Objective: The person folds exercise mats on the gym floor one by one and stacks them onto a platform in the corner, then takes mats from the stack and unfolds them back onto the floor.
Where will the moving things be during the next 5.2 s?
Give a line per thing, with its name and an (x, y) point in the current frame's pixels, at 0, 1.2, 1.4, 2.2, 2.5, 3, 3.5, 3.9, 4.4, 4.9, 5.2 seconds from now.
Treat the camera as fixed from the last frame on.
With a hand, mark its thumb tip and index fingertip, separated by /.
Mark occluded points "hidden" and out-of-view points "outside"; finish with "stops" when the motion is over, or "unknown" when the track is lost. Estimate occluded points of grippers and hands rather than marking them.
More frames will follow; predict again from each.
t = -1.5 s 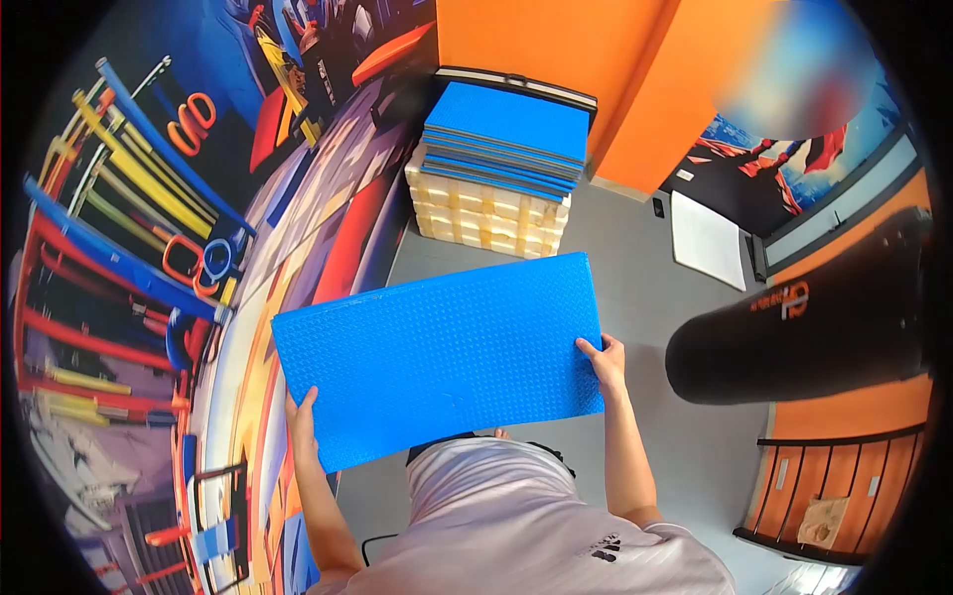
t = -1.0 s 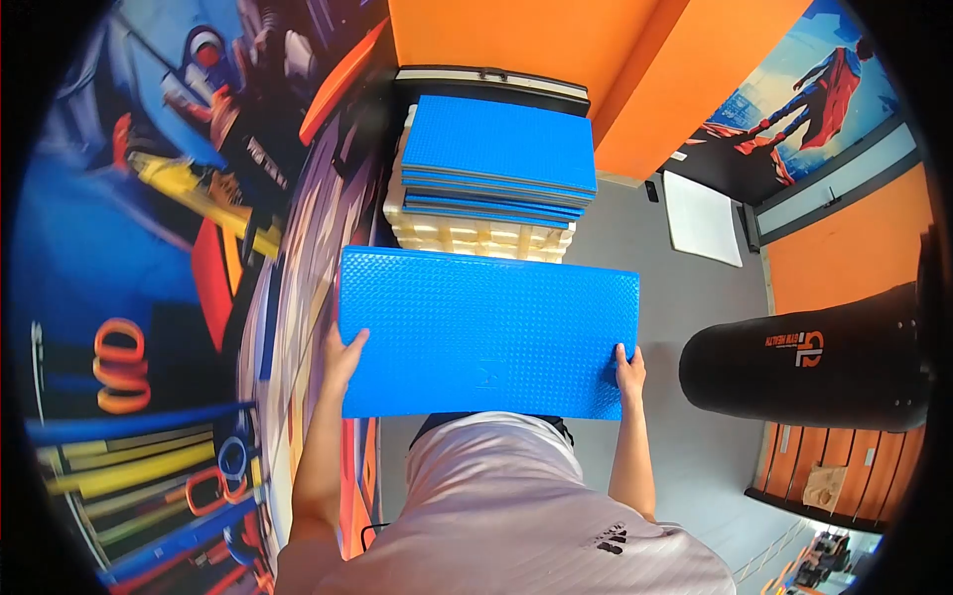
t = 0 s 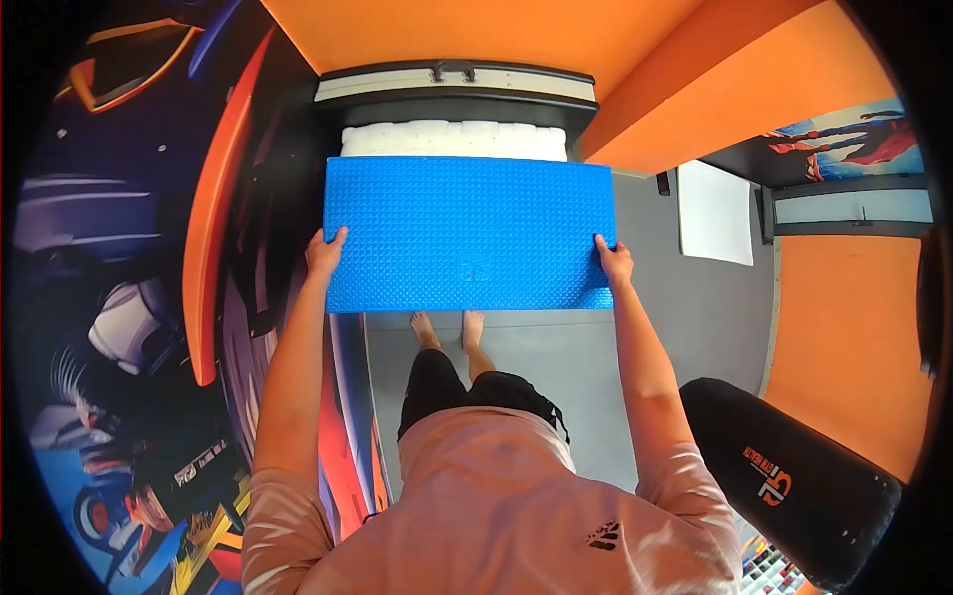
blue folding exercise mat: (471, 235) (466, 216) stops
left hand: (344, 231)/(335, 233) (351, 210)/(333, 225) stops

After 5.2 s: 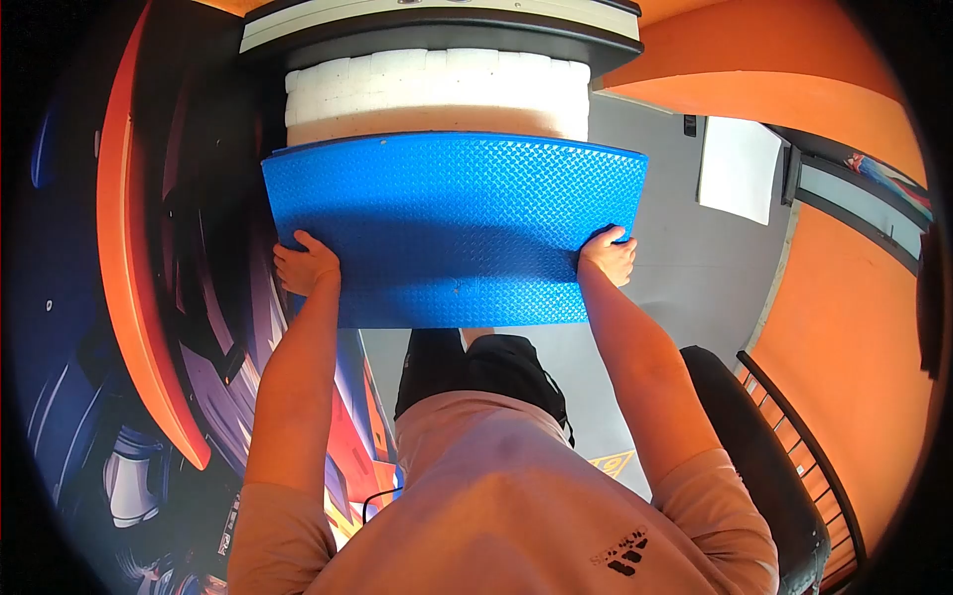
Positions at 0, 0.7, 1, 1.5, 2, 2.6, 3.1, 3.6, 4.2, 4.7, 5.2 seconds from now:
blue folding exercise mat: (456, 229) (460, 230) (460, 230) (462, 231) (460, 229) (463, 231) (462, 241) (478, 325) (575, 478) (577, 571) outside
left hand: (297, 232)/(279, 247) (296, 232)/(279, 247) (297, 232)/(279, 247) (297, 232)/(279, 247) (297, 231)/(278, 247) (298, 232)/(281, 247) (304, 268)/(279, 263) (318, 328)/(305, 306) (537, 364)/(554, 321) (623, 528)/(656, 521) (597, 575)/(619, 577)
right hand: (622, 229)/(627, 244) (622, 229)/(628, 243) (622, 229)/(628, 243) (623, 229)/(627, 244) (622, 228)/(627, 243) (623, 230)/(626, 244) (618, 269)/(629, 259) (608, 357)/(615, 347) (575, 552)/(586, 537) (514, 592)/(517, 588) outside

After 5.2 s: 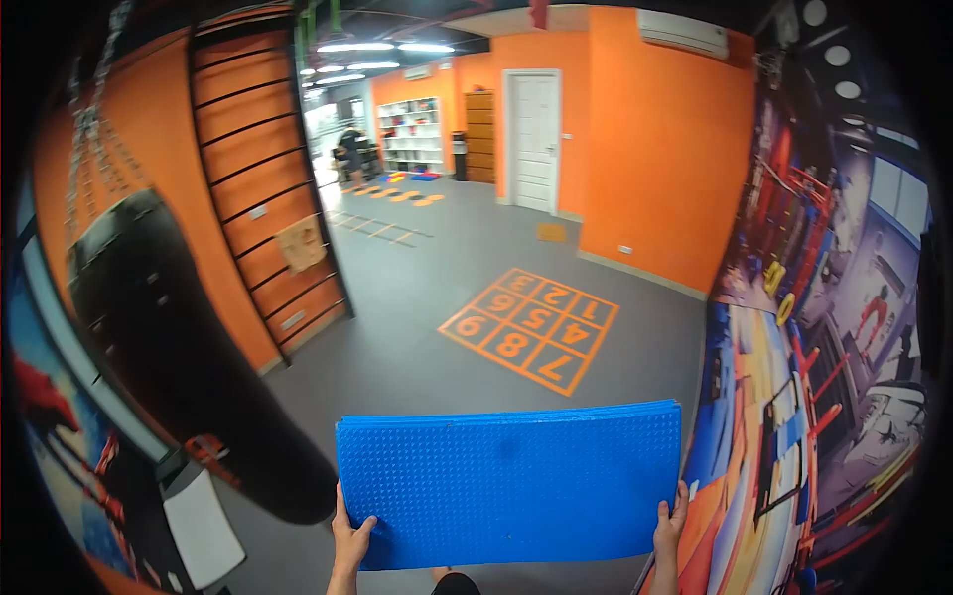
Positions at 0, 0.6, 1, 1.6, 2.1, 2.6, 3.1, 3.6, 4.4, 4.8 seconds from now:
blue folding exercise mat: (509, 488) (587, 356) (634, 325) (636, 271) (679, 253) (700, 236) (691, 223) (695, 208) (706, 197) (710, 193)
left hand: (373, 519)/(340, 480) (484, 331)/(491, 320) (561, 291)/(564, 291) (567, 259)/(568, 260) (654, 227)/(655, 224) (682, 218)/(682, 216) (664, 212)/(663, 211) (668, 201)/(666, 201) (681, 178)/(679, 178) (682, 173)/(680, 174)
right hand: (662, 501)/(676, 482) (686, 439)/(708, 440) (702, 395)/(717, 395) (690, 294)/(697, 292) (713, 299)/(717, 299) (728, 268)/(730, 266) (723, 240)/(726, 238) (727, 219)/(729, 218) (735, 200)/(736, 202) (739, 194)/(739, 195)

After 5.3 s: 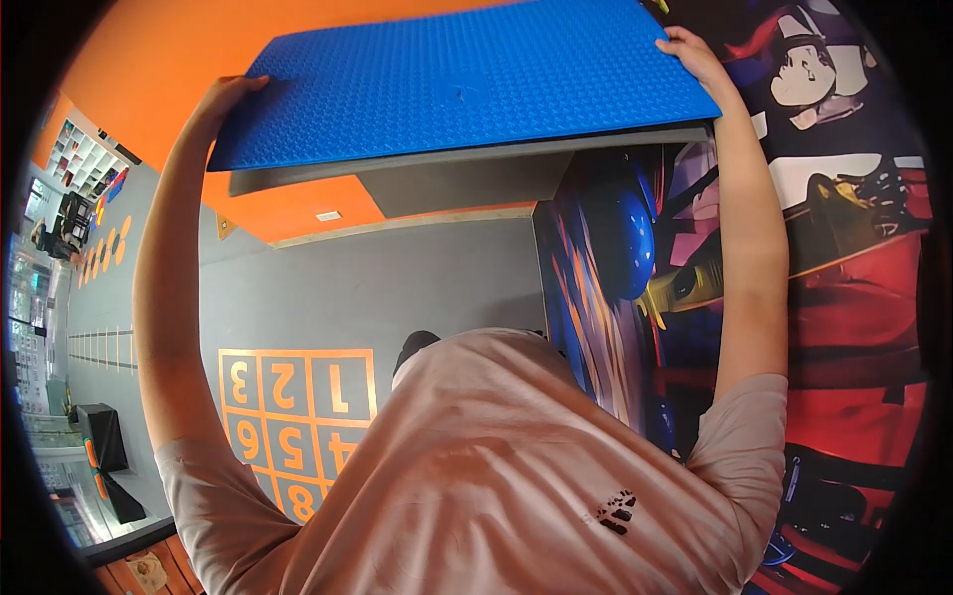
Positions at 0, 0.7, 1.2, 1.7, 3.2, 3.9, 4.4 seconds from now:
blue folding exercise mat: (462, 112) (473, 111) (439, 228) (482, 486) (500, 451) (491, 447) (491, 447)
left hand: (267, 75)/(266, 84) (207, 55)/(211, 62) (104, 216)/(119, 197) (242, 531)/(242, 508) (444, 508)/(438, 504) (472, 536)/(450, 525) outside
right hand: (656, 37)/(654, 34) (751, 35)/(747, 24) (853, 264)/(856, 236) (718, 542)/(733, 521) (562, 504)/(566, 498) (549, 532)/(556, 521) (530, 591)/(533, 578)

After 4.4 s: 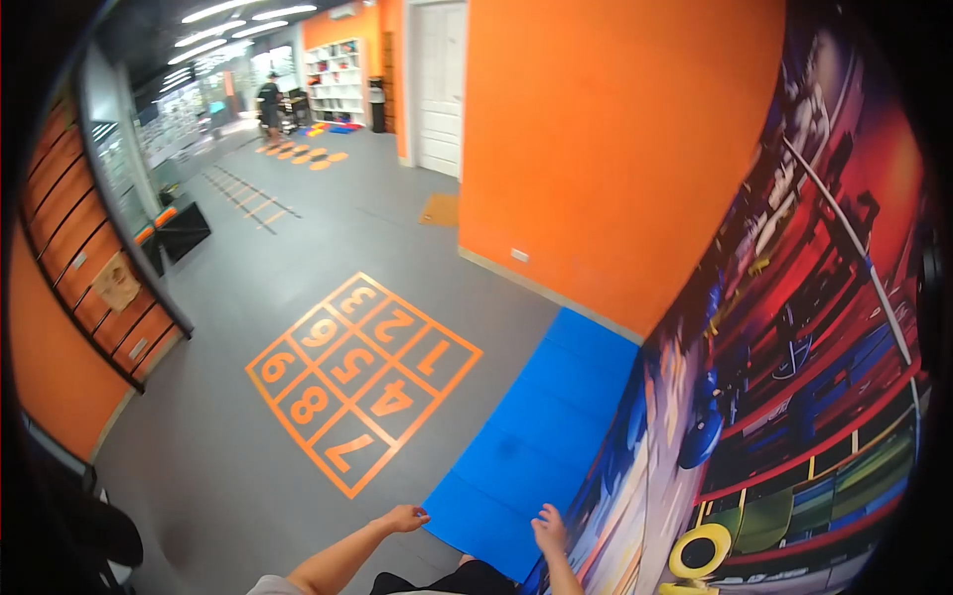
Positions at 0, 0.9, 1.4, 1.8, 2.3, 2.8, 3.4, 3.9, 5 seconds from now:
right hand: (532, 522)/(545, 507) outside/(130, 589) unknown

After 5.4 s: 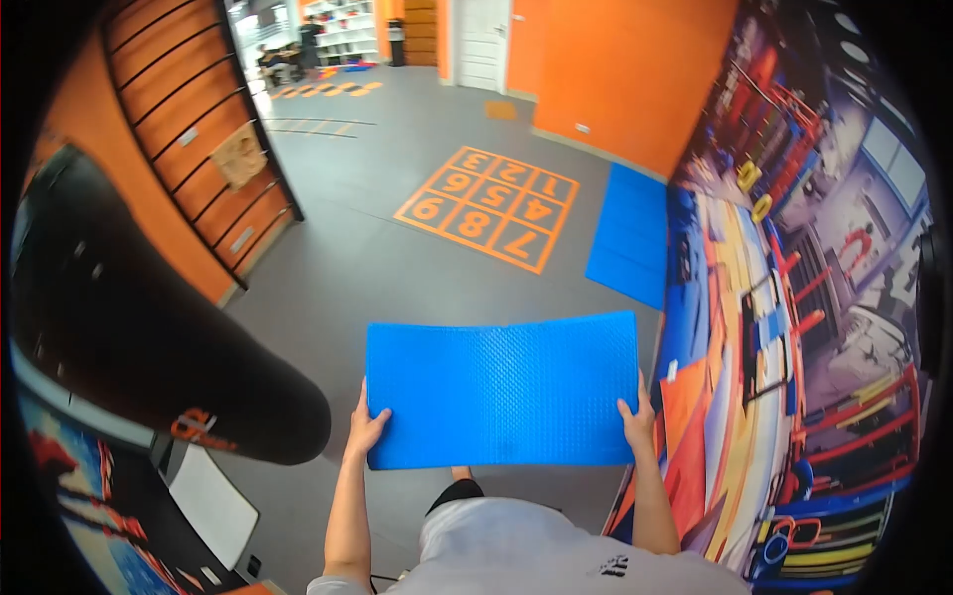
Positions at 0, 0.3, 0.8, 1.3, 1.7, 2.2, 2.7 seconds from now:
blue folding exercise mat: (503, 394) (566, 331) (585, 219) (548, 152) (568, 126) (570, 100) (551, 101)
left hand: (388, 412)/(368, 379) (462, 313)/(457, 275) (503, 201)/(504, 186) (473, 150)/(472, 148) (525, 106)/(523, 101) (543, 87)/(540, 84) (518, 96)/(514, 94)
right hand: (622, 403)/(641, 374) (662, 377)/(686, 356) (663, 254)/(674, 248) (613, 163)/(617, 156) (621, 160)/(628, 155) (600, 127)/(605, 122) (588, 106)/(591, 104)

